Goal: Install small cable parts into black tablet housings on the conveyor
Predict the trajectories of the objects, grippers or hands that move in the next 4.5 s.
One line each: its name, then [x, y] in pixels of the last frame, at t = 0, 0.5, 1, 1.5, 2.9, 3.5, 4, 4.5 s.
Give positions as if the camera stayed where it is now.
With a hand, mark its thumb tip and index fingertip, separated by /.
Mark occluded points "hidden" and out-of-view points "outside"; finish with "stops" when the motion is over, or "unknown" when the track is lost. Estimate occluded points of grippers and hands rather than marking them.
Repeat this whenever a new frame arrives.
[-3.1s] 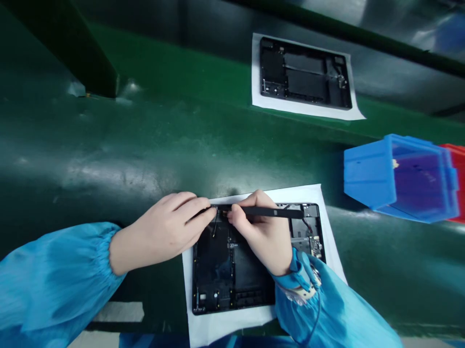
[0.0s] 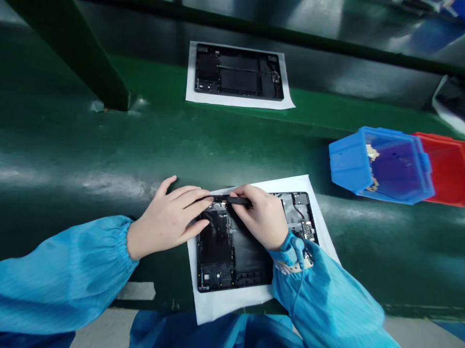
black tweezers: [236, 200] [235, 198] [213, 250] [263, 202] [395, 272] outside [398, 266] [385, 244]
black tablet housing on white sheet: [256, 242] [256, 242] [256, 242] [256, 242] [256, 242] [253, 236] [276, 91] [246, 59]
left hand: [203, 217]/[212, 202] [202, 215]/[215, 204] [202, 218]/[215, 204] [205, 230]/[216, 205] [216, 216]/[227, 205] [259, 193]/[253, 191] [305, 29]/[298, 32] [326, 43]/[331, 26]
right hand: [234, 197]/[231, 197] [236, 195]/[231, 194] [216, 219]/[216, 221] [244, 194]/[235, 192] [350, 241]/[337, 229] [423, 245]/[415, 237] [399, 261]/[397, 264] [402, 259]/[374, 250]

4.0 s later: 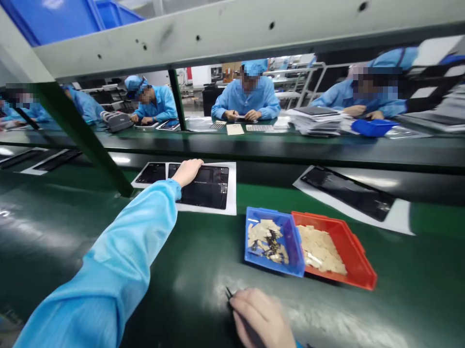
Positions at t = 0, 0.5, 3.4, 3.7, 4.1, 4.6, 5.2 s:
black tweezers: [236, 307] [239, 291] hidden hidden outside [225, 329] [251, 261]
black tablet housing on white sheet: [201, 186] [177, 174] stops
black tablet housing on white sheet: [347, 192] [347, 192] [226, 175] [166, 228] [172, 285] [181, 293] [174, 309]
left hand: [200, 166]/[203, 165] [228, 165]/[231, 159] [200, 170]/[201, 173] [136, 227]/[143, 224] [137, 270]/[150, 256] [132, 277]/[149, 260] [153, 262]/[166, 248]

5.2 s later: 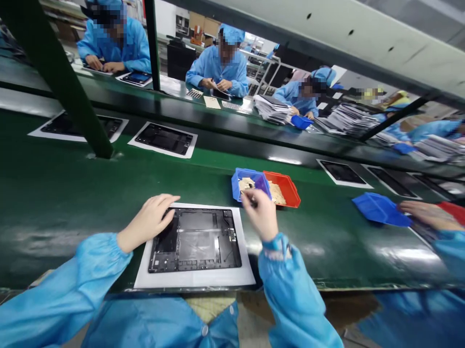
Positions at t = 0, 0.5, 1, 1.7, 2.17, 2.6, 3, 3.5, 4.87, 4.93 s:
black tweezers: [251, 199] [248, 179] [271, 187] [253, 202] [241, 211] [295, 199] [231, 216] [228, 219] [230, 219] [234, 216]
small flex cable part: hidden hidden [250, 180] [210, 212] [213, 214] [213, 215] [212, 215] [211, 217] [214, 214] [217, 212]
left hand: [173, 211]/[181, 200] [197, 207]/[207, 204] [203, 211]/[211, 208] [209, 213]/[210, 216] [209, 215]/[210, 217] [207, 217]/[211, 215] [207, 215]/[207, 215] [209, 218]/[210, 215] [200, 210]/[202, 211] [199, 208]/[201, 210]
right hand: [240, 202]/[237, 199] [245, 186]/[248, 185] [253, 181]/[248, 182] [212, 213]/[211, 211] [230, 201]/[225, 203] [286, 197]/[285, 195] [223, 211]/[218, 209] [213, 218]/[212, 219] [219, 215]/[217, 217] [222, 215]/[222, 213]

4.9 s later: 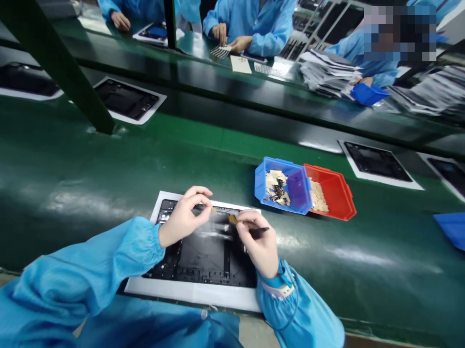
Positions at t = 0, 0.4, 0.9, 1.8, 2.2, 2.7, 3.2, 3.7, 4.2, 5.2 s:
black tweezers: [256, 230] [280, 275] [288, 268] [267, 232] [262, 228] [255, 227] [250, 225] [257, 226] [268, 245] [202, 199]
small flex cable part: [232, 219] hidden hidden [219, 216] [219, 209] [219, 221] [218, 223] [222, 216] [217, 221] [180, 202]
left hand: [208, 207]/[210, 211] [297, 179]/[295, 181] [327, 178]/[328, 175] [212, 218]/[208, 226] [212, 210]/[207, 216] [213, 218]/[208, 224] [213, 220]/[208, 226] [202, 200]/[194, 208] [184, 202]/[184, 200] [165, 205]/[165, 208]
right hand: [238, 224]/[238, 222] [316, 341]/[258, 297] [310, 318]/[248, 269] [250, 225]/[240, 199] [242, 222]/[244, 214] [240, 222]/[237, 218] [236, 221]/[232, 220] [243, 219]/[240, 216] [248, 231]/[244, 223] [189, 195]/[190, 202]

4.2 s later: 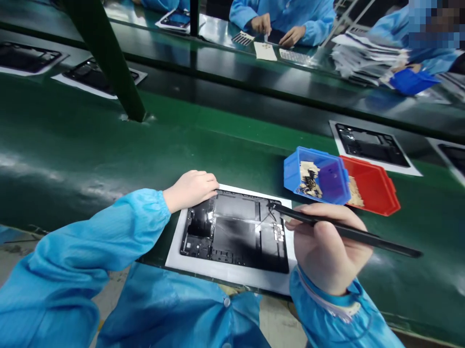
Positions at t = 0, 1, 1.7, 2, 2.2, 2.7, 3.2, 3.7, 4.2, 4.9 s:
black tweezers: [341, 230] [236, 188] stops
small flex cable part: [272, 206] [213, 190] stops
left hand: [216, 191]/[215, 189] [198, 192]/[197, 196] [198, 191]/[197, 196] [198, 192]/[197, 196] [198, 193]/[197, 196] [197, 193]/[197, 195] [198, 194]/[197, 196] [197, 193]/[196, 195] [197, 192]/[197, 195] [196, 193]/[207, 192]
right hand: [313, 216]/[306, 208] [222, 184]/[222, 191] stops

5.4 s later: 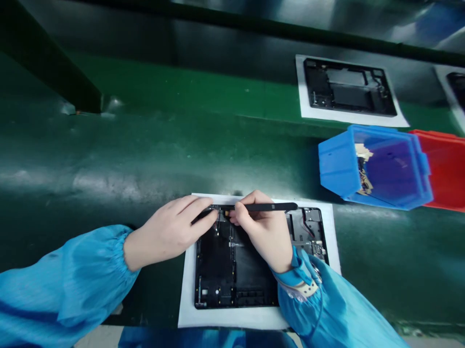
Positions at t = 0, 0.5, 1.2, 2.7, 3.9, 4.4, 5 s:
black tweezers: [258, 207] [263, 207] [261, 206] [269, 208] [229, 250] [230, 256] [267, 227]
left hand: [200, 219]/[214, 214] [198, 223]/[213, 218] [195, 223]/[210, 216] [203, 219]/[218, 209] [200, 226]/[209, 212] [208, 234]/[217, 210] [207, 231]/[219, 215]
right hand: [234, 203]/[238, 212] [237, 203]/[239, 213] [235, 202]/[239, 212] [242, 202]/[246, 212] [229, 230]/[228, 234] [226, 223]/[225, 229] [245, 215]/[237, 217]

